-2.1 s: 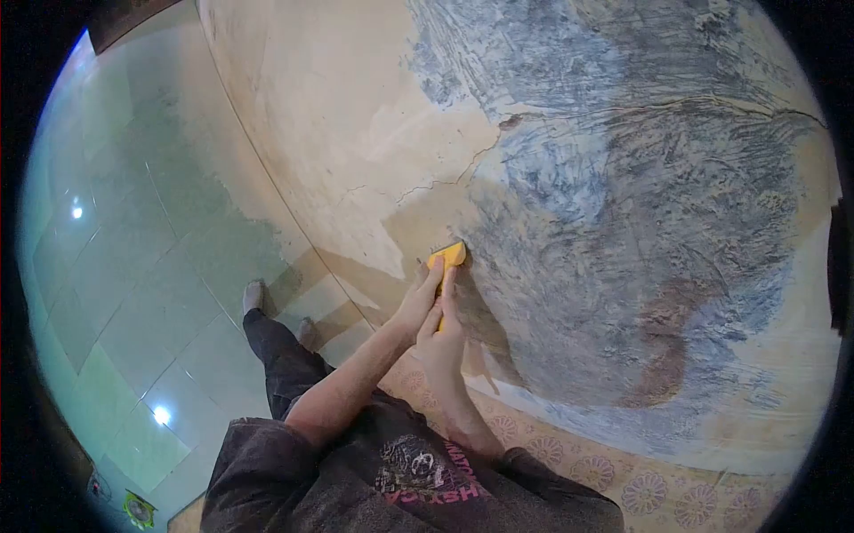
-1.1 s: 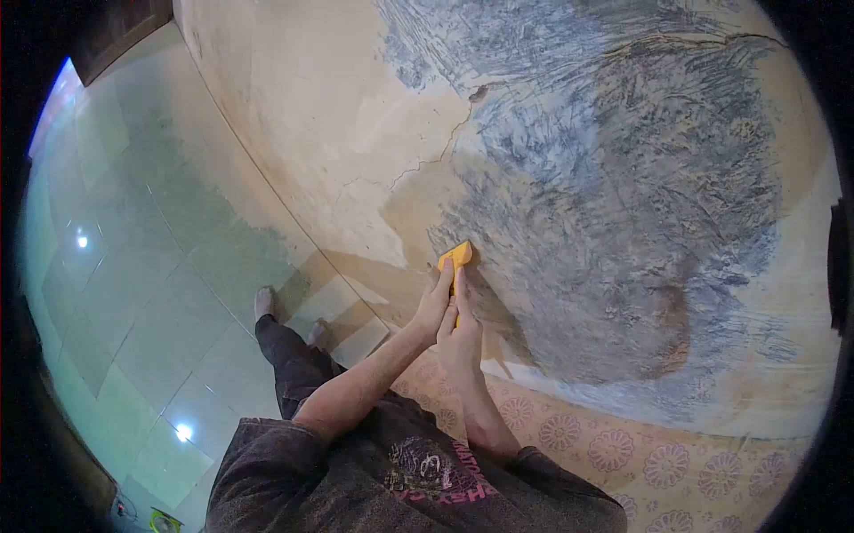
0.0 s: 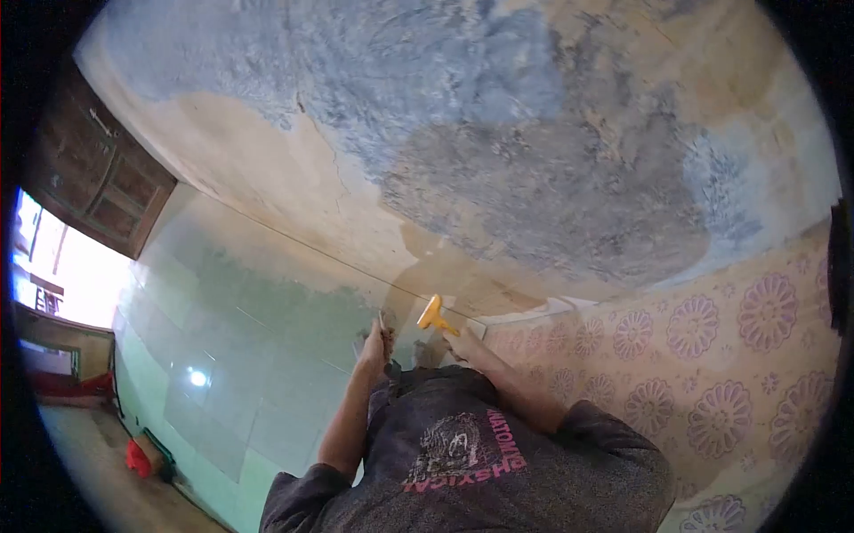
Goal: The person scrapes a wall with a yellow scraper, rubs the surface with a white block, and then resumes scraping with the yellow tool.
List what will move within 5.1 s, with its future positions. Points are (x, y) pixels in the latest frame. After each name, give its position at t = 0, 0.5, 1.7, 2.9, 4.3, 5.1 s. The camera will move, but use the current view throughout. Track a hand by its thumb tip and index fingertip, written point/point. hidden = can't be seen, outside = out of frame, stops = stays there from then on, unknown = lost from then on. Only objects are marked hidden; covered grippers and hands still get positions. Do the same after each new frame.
yellow scraper: (432, 316) (483, 313) (481, 365) (476, 397) (488, 393) (488, 388)
small whitish flat brush: (383, 326) (464, 344) (445, 348) (344, 220) (436, 202) (354, 183)
left hand: (376, 317)/(391, 333) (461, 350)/(458, 359) (438, 377)/(437, 370) (351, 227)/(339, 215) (440, 225)/(435, 206) (365, 193)/(364, 183)
right hand: (441, 331)/(443, 342) (463, 348)/(467, 357) (470, 379)/(464, 389) (468, 412)/(470, 416) (482, 409)/(484, 414) (481, 406)/(482, 412)

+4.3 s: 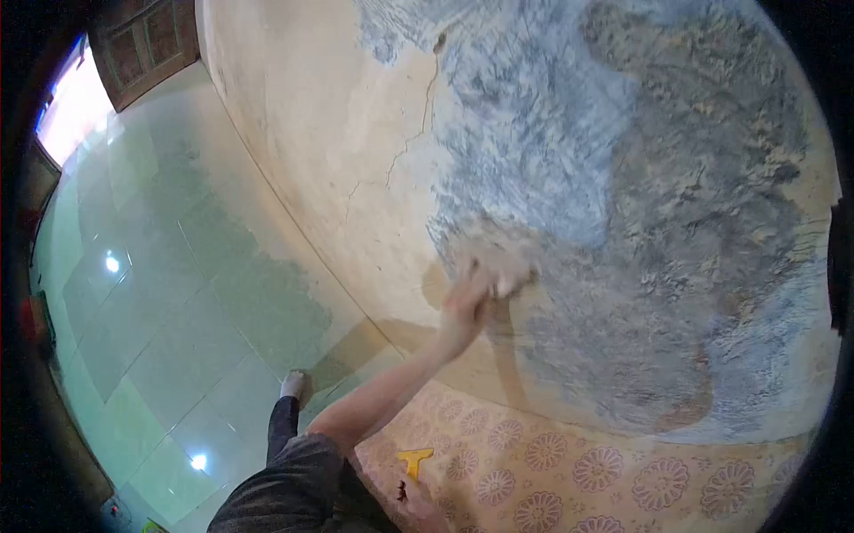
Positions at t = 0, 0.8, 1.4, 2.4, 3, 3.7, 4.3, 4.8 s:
yellow scraper: (414, 460) (420, 459) (420, 455) (419, 462) (416, 465) (423, 457) (443, 309) (460, 271)
small whitish flat brush: (494, 264) (423, 187) (467, 245) (482, 227) (447, 235) (394, 287) (352, 330) hidden
left hand: (480, 291)/(492, 269) (432, 210)/(433, 195) (458, 272)/(459, 245) (462, 241)/(473, 218) (465, 265)/(464, 245) (346, 397)/(343, 402) (366, 335)/(361, 307) (435, 266)/(441, 276)
right hand: (402, 473)/(402, 478) (405, 473)/(404, 480) (409, 471)/(408, 479) (406, 472)/(400, 483) (406, 477)/(397, 487) (419, 474)/(408, 480) (446, 354)/(460, 313) (461, 315)/(470, 276)

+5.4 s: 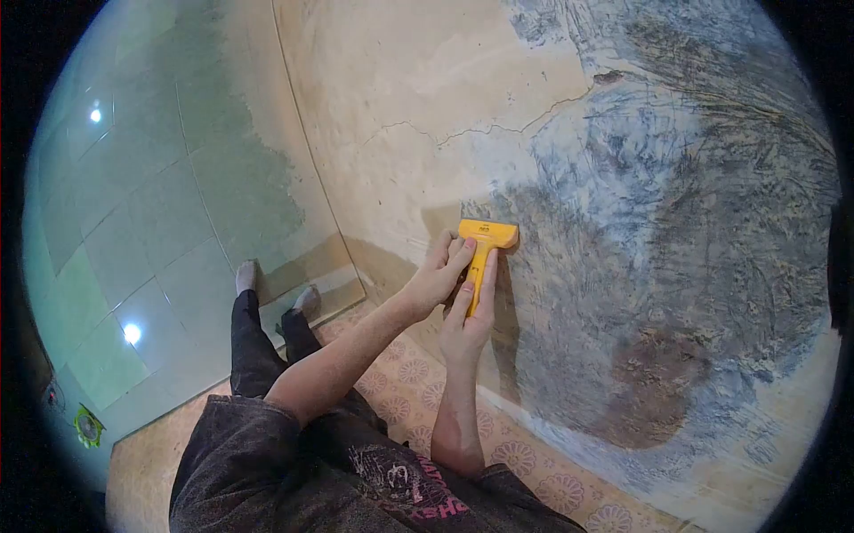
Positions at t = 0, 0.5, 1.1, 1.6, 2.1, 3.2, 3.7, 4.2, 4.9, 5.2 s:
yellow scraper: (486, 243) (484, 233) (481, 224) (488, 240) (481, 220) (483, 222) (442, 123) (521, 274) (501, 237) (511, 260)
left hand: (469, 240)/(470, 239) (470, 231)/(490, 242) (463, 219)/(489, 238) (474, 236)/(497, 257) (466, 214)/(492, 239) (466, 216)/(485, 246) (429, 128)/(453, 158) (506, 270)/(523, 292) (483, 238)/(496, 266) (494, 257)/(508, 287)
right hand: (472, 284)/(496, 252) (465, 276)/(497, 243) (459, 269)/(488, 234) (469, 284)/(496, 252) (467, 264)/(493, 228) (468, 259)/(494, 232) (427, 167)/(450, 132) (500, 314)/(530, 286) (480, 278)/(513, 244) (487, 302)/(514, 273)

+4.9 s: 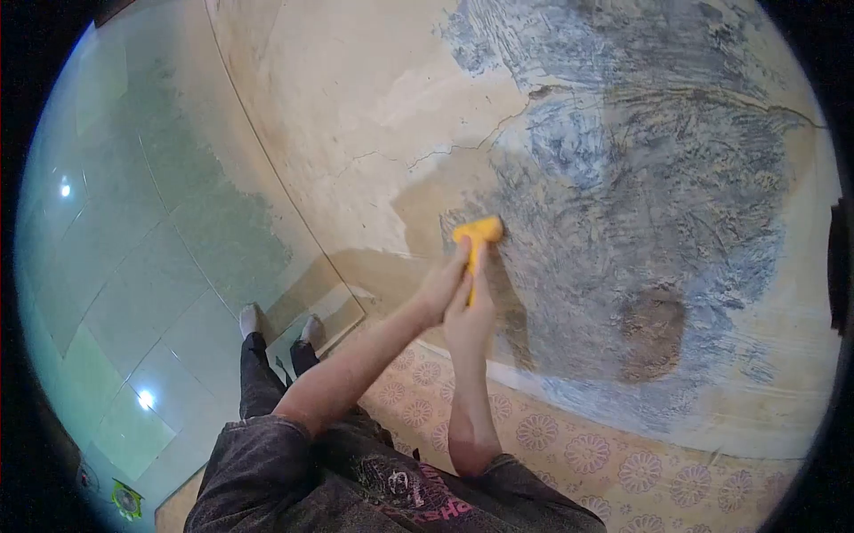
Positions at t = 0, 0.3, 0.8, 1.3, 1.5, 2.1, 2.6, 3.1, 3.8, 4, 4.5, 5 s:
yellow scraper: (478, 237) (490, 255) (515, 281) (496, 270) (497, 270) (463, 225) (472, 214) (459, 226) (438, 186) (406, 144) (444, 221) (474, 235)
left hand: (463, 241)/(479, 262) (476, 255)/(493, 278) (502, 285)/(512, 306) (482, 264)/(496, 285) (483, 272)/(502, 293) (440, 218)/(462, 239) (467, 220)/(484, 246) (448, 231)/(470, 243) (431, 193)/(456, 209) (396, 155)/(423, 168) (433, 228)/(458, 237) (463, 240)/(484, 245)
right hand: (467, 275)/(488, 242) (477, 294)/(495, 265) (507, 321)/(522, 291) (486, 309)/(501, 279) (491, 312)/(507, 281) (450, 264)/(463, 228) (467, 257)/(478, 223) (451, 267)/(466, 235) (440, 220)/(451, 188) (410, 177)/(421, 139) (441, 262)/(451, 226) (474, 278)/(491, 241)

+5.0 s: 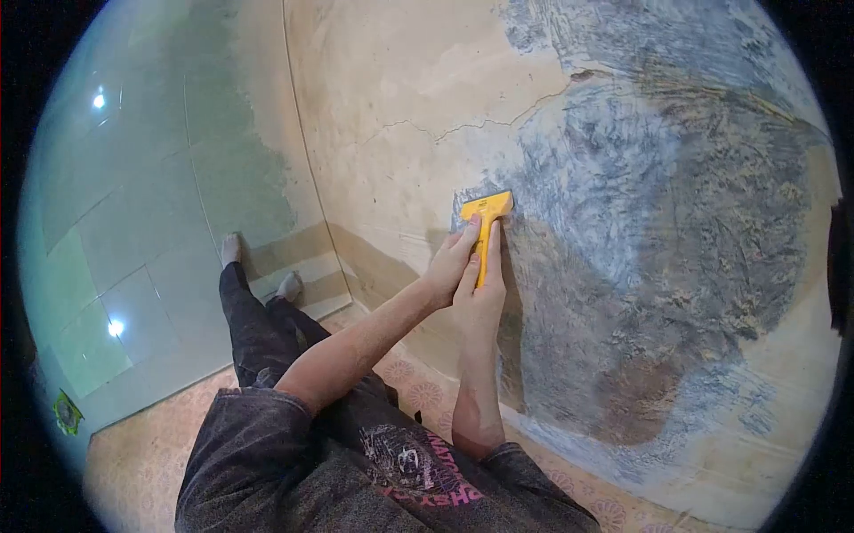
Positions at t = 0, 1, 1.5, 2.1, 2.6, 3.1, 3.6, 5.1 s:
yellow scraper: (487, 215) (449, 153) (478, 197) (478, 197) (479, 200) (479, 198) (480, 191) (494, 195)
left hand: (474, 220)/(494, 233) (435, 160)/(460, 184) (468, 196)/(491, 221) (467, 193)/(482, 224) (466, 195)/(481, 226) (467, 193)/(485, 220) (466, 193)/(487, 215) (481, 188)/(492, 222)
right hand: (478, 256)/(505, 221) (432, 190)/(449, 157) (460, 231)/(484, 201) (456, 230)/(483, 200) (461, 235)/(485, 205) (463, 236)/(489, 205) (466, 233)/(488, 195) (472, 228)/(507, 201)

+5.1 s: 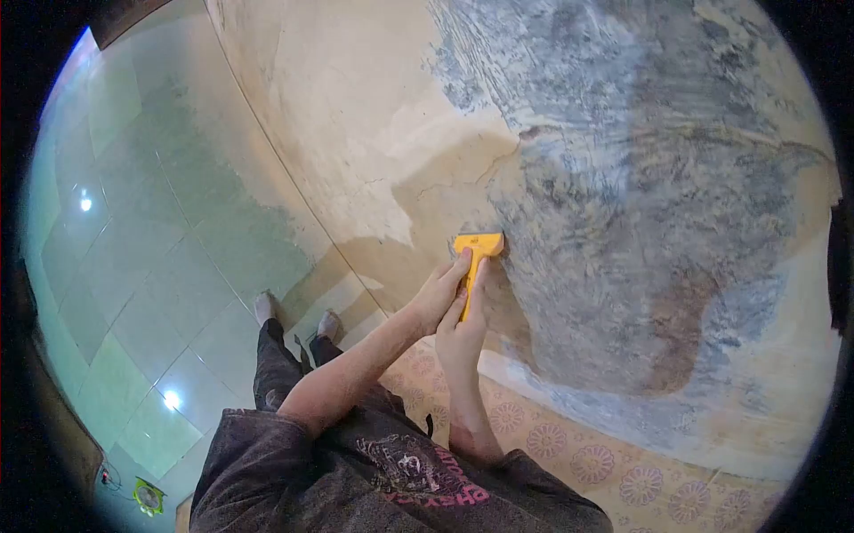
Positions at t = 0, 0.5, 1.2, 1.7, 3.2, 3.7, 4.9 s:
yellow scraper: (478, 251) (478, 248) (474, 241) (474, 238) (438, 205) (475, 235) (351, 319)
left hand: (464, 246)/(484, 269) (466, 248)/(483, 272) (460, 239)/(480, 262) (462, 239)/(482, 258) (438, 225)/(473, 238) (467, 246)/(500, 254) (351, 333)/(350, 340)

